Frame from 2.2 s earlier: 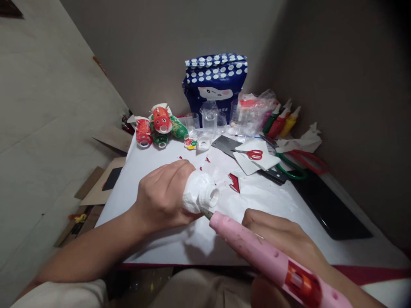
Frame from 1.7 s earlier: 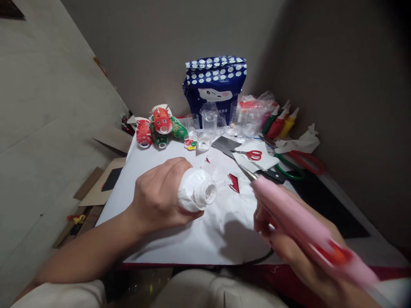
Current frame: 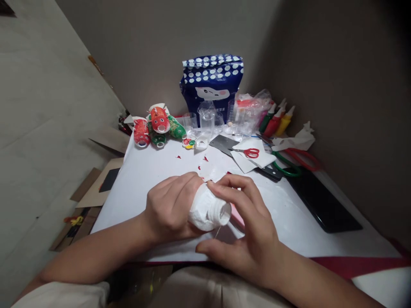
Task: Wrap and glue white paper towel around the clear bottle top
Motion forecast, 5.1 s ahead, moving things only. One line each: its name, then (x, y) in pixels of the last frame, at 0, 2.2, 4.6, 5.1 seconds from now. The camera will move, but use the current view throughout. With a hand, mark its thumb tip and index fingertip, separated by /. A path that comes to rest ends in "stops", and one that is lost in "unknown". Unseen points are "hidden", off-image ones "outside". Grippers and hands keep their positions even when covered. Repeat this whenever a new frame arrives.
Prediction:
clear bottle with white paper-wrapped top: (205, 206) (192, 191) (200, 195) (201, 194)
pink hot glue gun: (236, 214) hidden hidden (241, 206)
left hand: (216, 216)/(206, 185) (203, 201)/(195, 174) (208, 205)/(198, 175) (201, 202)/(198, 176)

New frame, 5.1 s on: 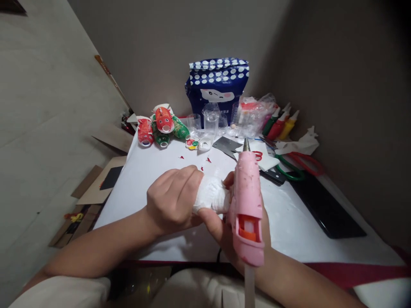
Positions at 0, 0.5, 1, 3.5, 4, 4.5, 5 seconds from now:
clear bottle with white paper-wrapped top: (207, 193) (207, 194) (207, 192) (210, 222) (210, 215) (201, 207) (202, 198)
pink hot glue gun: (247, 205) (244, 206) (297, 230) (234, 198) stops
left hand: (207, 201)/(204, 175) (204, 197)/(205, 176) (212, 204)/(203, 173) (218, 240)/(222, 209) (217, 227)/(218, 201) (212, 219)/(212, 186) (212, 215)/(209, 174)
right hand: (202, 207)/(228, 179) (209, 201)/(224, 187) (231, 223)/(245, 194) unknown

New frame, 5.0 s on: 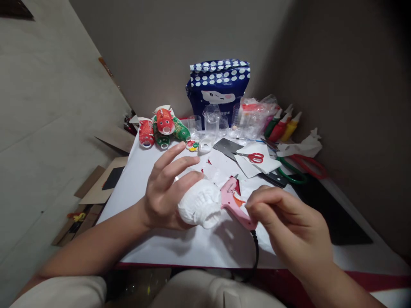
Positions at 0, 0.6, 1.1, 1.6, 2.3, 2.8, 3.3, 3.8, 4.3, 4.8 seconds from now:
clear bottle with white paper-wrapped top: (199, 202) (199, 205) (192, 223) (182, 218) (189, 191) (180, 182) (182, 179) (183, 186) stops
small red-handled scissors: (252, 157) (252, 157) (252, 157) (252, 157) (252, 157) (254, 155) (243, 174) (220, 199) (220, 200) (216, 200)
left hand: (210, 220)/(207, 178) (212, 219)/(207, 181) (211, 235)/(207, 193) (204, 228)/(202, 194) (191, 218)/(203, 175) (177, 204)/(196, 168) (179, 208)/(196, 166) (177, 211)/(196, 173) stops
right hand: (252, 202)/(252, 216) (241, 223)/(216, 201) (235, 212)/(237, 220) (195, 251)/(196, 199) (260, 155)/(259, 158) (256, 155)/(258, 150) (251, 178)/(253, 187) (234, 210)/(242, 212) (233, 210)/(241, 216) (230, 207)/(235, 215)

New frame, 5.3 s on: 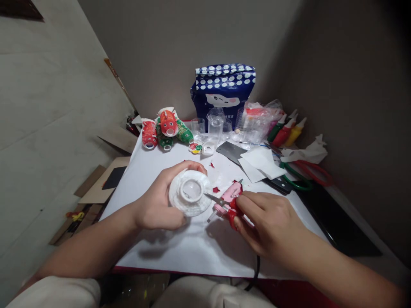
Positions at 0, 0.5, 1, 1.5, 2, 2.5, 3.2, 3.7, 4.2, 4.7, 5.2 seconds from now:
clear bottle with white paper-wrapped top: (190, 193) (190, 194) (189, 195) (189, 195) (187, 197) (188, 207) stops
small red-handled scissors: (227, 208) (228, 208) (230, 212) (226, 212) (237, 211) (237, 214) (235, 218) (232, 216) (232, 216) (233, 219) (232, 222)
left hand: (181, 215)/(203, 182) (181, 217)/(202, 181) (182, 219)/(203, 181) (180, 219)/(202, 182) (179, 222)/(202, 183) (178, 234)/(207, 195) (178, 238)/(205, 201) stops
right hand: (238, 211)/(241, 220) (237, 214)/(240, 219) (236, 221)/(243, 227) (235, 216)/(241, 227) (242, 217)/(245, 226) (244, 219)/(255, 222) (242, 223)/(252, 227) (238, 220)/(245, 224) (238, 219)/(245, 224) (239, 223)/(248, 227) (239, 226)/(247, 232)

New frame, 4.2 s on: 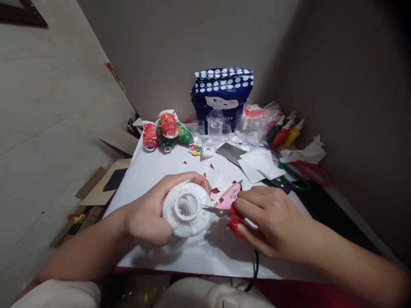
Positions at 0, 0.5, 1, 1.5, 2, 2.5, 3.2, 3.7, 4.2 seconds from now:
clear bottle with white paper-wrapped top: (187, 210) (187, 209) (187, 210) (188, 208) (187, 209) (191, 200) (190, 205) (181, 201) (189, 211)
small red-handled scissors: (229, 215) (230, 217) (230, 220) (229, 217) (256, 190) (226, 195) (267, 161) (258, 173) (259, 178)
left hand: (178, 235)/(203, 203) (178, 238)/(203, 203) (177, 235)/(202, 201) (177, 234)/(203, 201) (183, 241)/(203, 202) (180, 231)/(203, 191) (181, 232)/(204, 196) (182, 238)/(197, 188) (185, 227)/(207, 174)
right hand: (236, 218)/(243, 223) (237, 222)/(246, 226) (237, 225)/(245, 231) (236, 221)/(243, 229) (244, 203)/(250, 217) (211, 204)/(211, 199) (242, 170)/(247, 178) (266, 176)/(267, 181) (197, 254)/(190, 182)

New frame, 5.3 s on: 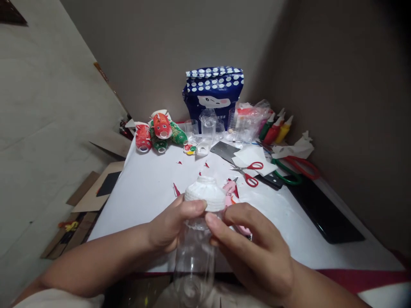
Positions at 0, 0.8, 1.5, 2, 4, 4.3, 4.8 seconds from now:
clear bottle with white paper-wrapped top: (199, 235) (200, 235) (198, 242) (199, 246) (199, 237) (199, 233) (206, 216)
left hand: (206, 204)/(229, 201) (204, 217)/(230, 193) (206, 226)/(236, 208) (194, 241)/(240, 214) (192, 221)/(212, 186) (192, 220)/(220, 185) (213, 199)/(222, 191)
right hand: (229, 238)/(210, 222) (243, 210)/(242, 210) (215, 186)/(214, 197) (221, 198)/(204, 182) (216, 179)/(224, 187) (274, 135)/(282, 158) (205, 216)/(223, 175)

